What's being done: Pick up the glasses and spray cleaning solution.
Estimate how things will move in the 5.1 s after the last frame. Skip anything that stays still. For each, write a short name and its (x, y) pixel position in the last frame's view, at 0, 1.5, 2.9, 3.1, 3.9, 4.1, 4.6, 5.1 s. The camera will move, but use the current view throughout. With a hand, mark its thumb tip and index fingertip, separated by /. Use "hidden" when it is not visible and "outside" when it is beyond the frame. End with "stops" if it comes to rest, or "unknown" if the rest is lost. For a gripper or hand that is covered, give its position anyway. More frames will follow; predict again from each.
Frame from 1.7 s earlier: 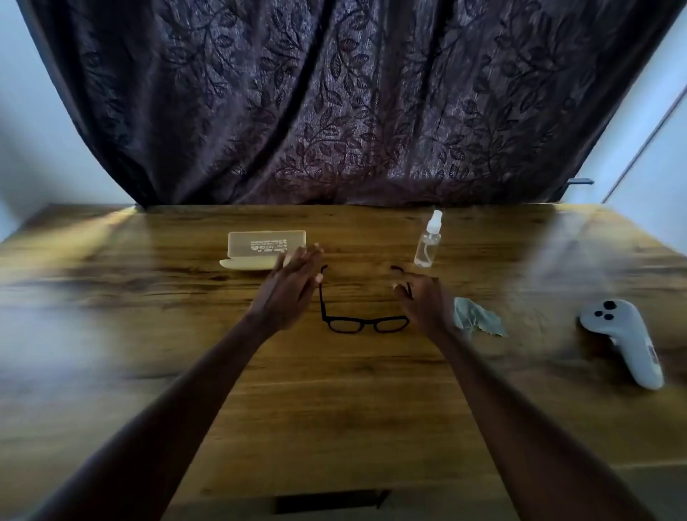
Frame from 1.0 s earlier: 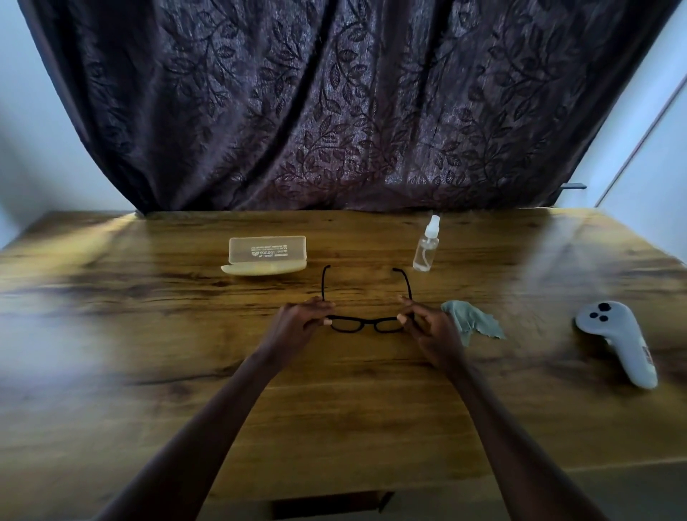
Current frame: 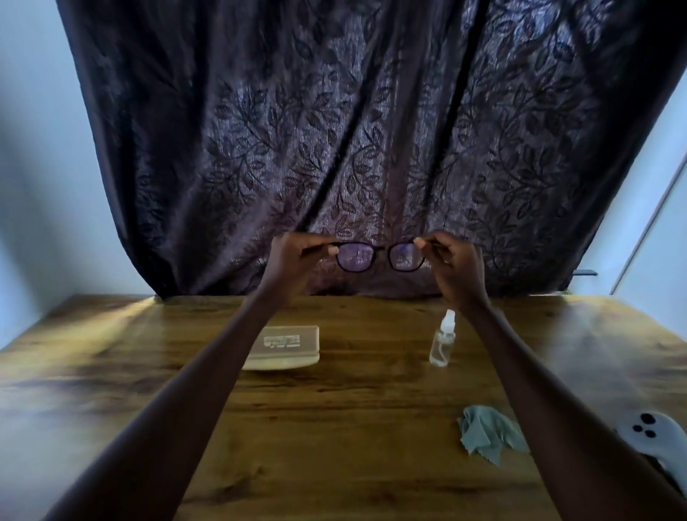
black-framed glasses: (380, 254) (382, 188) (364, 188) (363, 183) (358, 183) (357, 181) (354, 182) (351, 185)
small clear spray bottle: (443, 341) (443, 341) (434, 296) (415, 256) (353, 207) (351, 206) (352, 205) (363, 194)
left hand: (335, 251)/(333, 238) (330, 181)/(326, 165) (315, 180)/(311, 165) (313, 176)/(308, 161) (307, 173)/(304, 159) (306, 173)/(303, 159) stops
right hand: (415, 239)/(417, 249) (443, 192)/(448, 179) (420, 293)/(445, 259) (394, 257)/(419, 219) (342, 212)/(351, 153) (341, 209)/(351, 151) (343, 207)/(352, 154) (358, 215)/(351, 157)

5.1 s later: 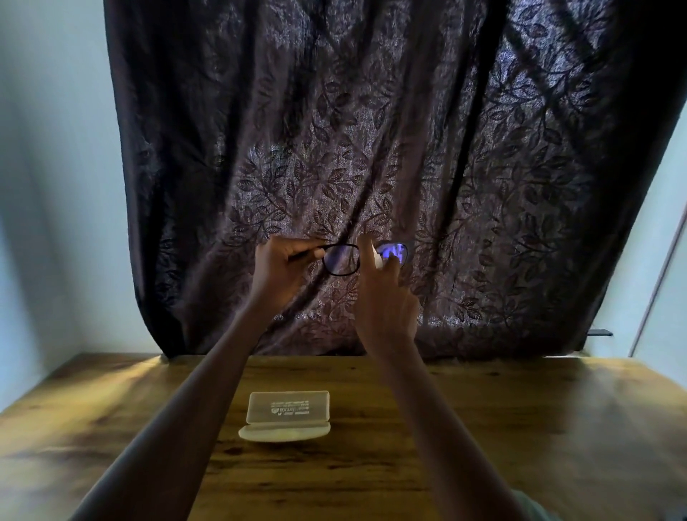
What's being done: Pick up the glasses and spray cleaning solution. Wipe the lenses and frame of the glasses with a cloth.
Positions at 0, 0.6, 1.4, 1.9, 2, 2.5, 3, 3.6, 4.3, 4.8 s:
black-framed glasses: (366, 255) (361, 255) (362, 259) (371, 271) (372, 273) (371, 274) (366, 271) (364, 263) (379, 237) (387, 238)
small clear spray bottle: (378, 264) (424, 262) (451, 310) (481, 436) (486, 439) (476, 425) stops
pale green cleaning cloth: (531, 507) (531, 507) (531, 507) (531, 507) (531, 507) outside (487, 478) (424, 333) (369, 248) (364, 264)
left hand: (321, 249)/(318, 235) (312, 251)/(310, 236) (315, 254)/(311, 239) (327, 264)/(321, 251) (328, 266)/(323, 252) (329, 269)/(322, 254) (323, 266)/(316, 253) (315, 258)/(312, 245) (335, 231)/(330, 218) (338, 233)/(335, 218)
right hand: (373, 283)/(367, 230) (406, 287)/(414, 226) (429, 295)/(450, 266) (445, 414)/(476, 390) (447, 417)/(478, 395) (484, 492)/(499, 463) (482, 482)/(478, 460) (422, 310)/(428, 298) (363, 241)/(367, 225) (357, 266)/(355, 242)

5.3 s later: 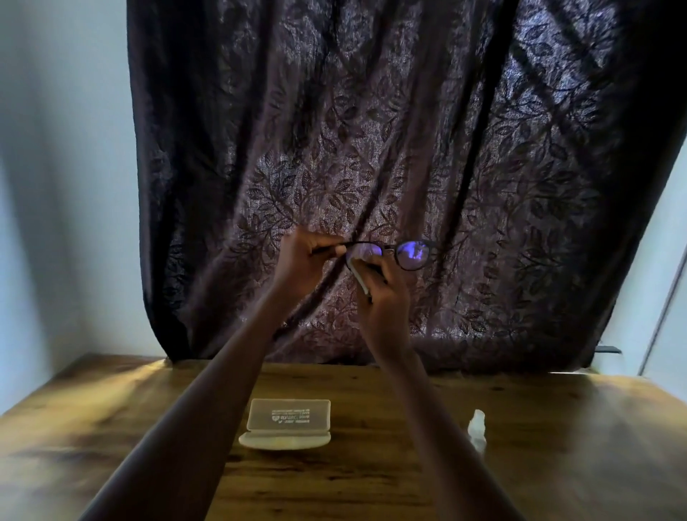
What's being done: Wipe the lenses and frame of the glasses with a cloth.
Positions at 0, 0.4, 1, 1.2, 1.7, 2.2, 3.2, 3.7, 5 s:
black-framed glasses: (389, 252) (388, 254) (385, 252) (383, 249) (381, 253) (377, 252) (375, 254) stops
pale green cleaning cloth: (359, 276) (353, 266) (356, 280) (377, 264) (373, 261) (371, 259) (364, 263) (365, 262) (341, 288)
left hand: (340, 249)/(339, 236) (338, 247)/(338, 236) (340, 246)/(340, 234) (337, 245)/(335, 234) (335, 248)/(334, 236) (331, 248)/(330, 235) (328, 249)/(327, 237) stops
right hand: (358, 280)/(358, 255) (352, 269)/(352, 248) (354, 283)/(354, 260) (375, 264)/(375, 245) (372, 263)/(370, 242) (369, 260)/(369, 241) (365, 268)/(363, 245) (366, 262)/(364, 242) (339, 290)/(338, 268)

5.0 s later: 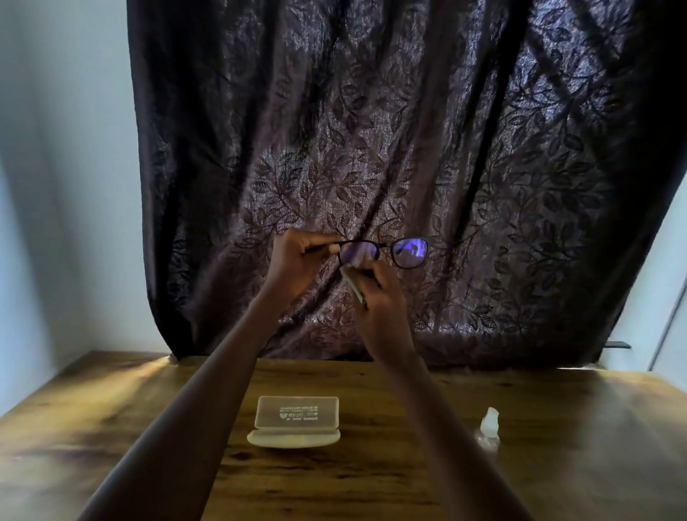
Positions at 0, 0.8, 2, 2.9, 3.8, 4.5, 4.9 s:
black-framed glasses: (384, 250) (392, 253) (387, 257) (366, 259) (375, 265) stops
pale green cleaning cloth: (353, 285) (372, 258) (354, 280) (420, 265) (391, 290) (416, 282) (399, 291)
left hand: (334, 244)/(333, 230) (344, 248)/(342, 234) (340, 252)/(340, 238) (318, 254)/(317, 241) (324, 259)/(324, 240) (325, 262)/(326, 247) (330, 261)/(331, 245)
right hand: (351, 286)/(349, 263) (371, 259)/(371, 240) (351, 280)/(349, 262) (417, 264)/(421, 246) (392, 295)/(390, 269) (413, 284)/(413, 264) (399, 292)/(396, 269)

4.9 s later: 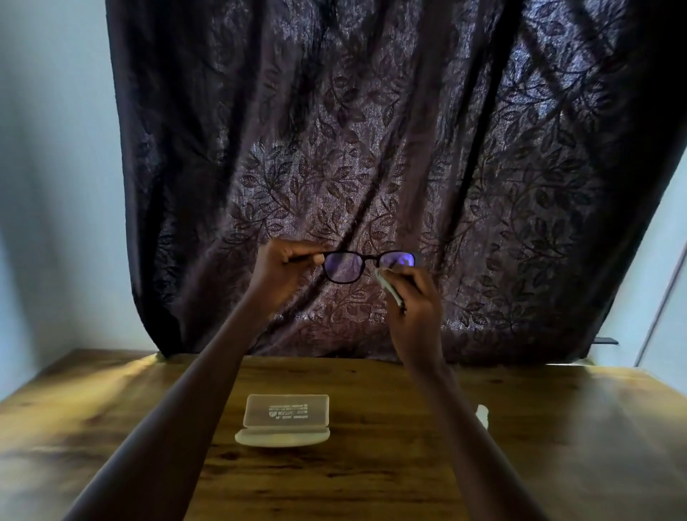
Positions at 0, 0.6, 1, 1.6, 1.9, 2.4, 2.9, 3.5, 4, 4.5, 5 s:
pale green cleaning cloth: (390, 288) (385, 288) (388, 267) (386, 273) (412, 267) (409, 273) (402, 282) (412, 268) (409, 278) (391, 287) (396, 248)
right hand: (389, 289)/(387, 266) (387, 290)/(383, 268) (389, 268)/(388, 247) (390, 273)/(387, 251) (412, 268)/(411, 251) (406, 273)/(408, 255) (400, 283)/(399, 264) (409, 266)/(411, 251) (407, 278)/(406, 260) (392, 287)/(388, 263) (394, 249)/(382, 243)

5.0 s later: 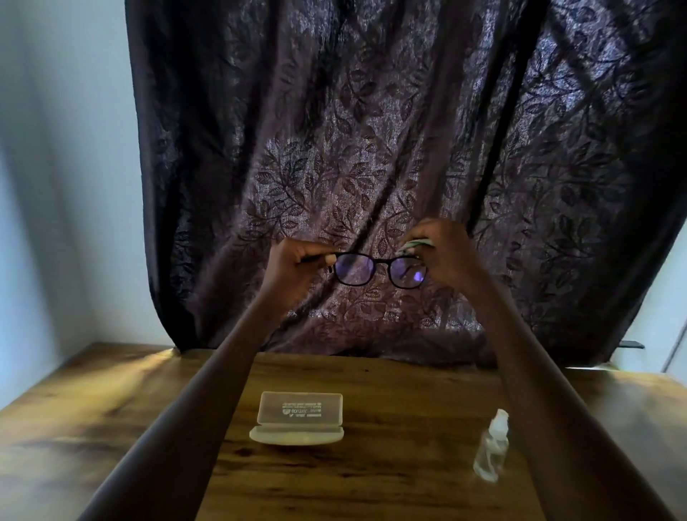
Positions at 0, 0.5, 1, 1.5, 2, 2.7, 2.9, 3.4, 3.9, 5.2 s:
pale green cleaning cloth: (414, 246) (375, 242) (380, 241) (418, 240) (362, 240) (372, 240) (368, 242) (415, 240) (387, 243) (455, 273)
right hand: (412, 247)/(400, 241) (361, 255)/(361, 244) (369, 254)/(367, 245) (407, 250)/(405, 238) (352, 251)/(350, 242) (362, 251)/(359, 242) (359, 254)/(357, 244) (405, 256)/(403, 246) (375, 257)/(373, 246) (443, 257)/(445, 244)

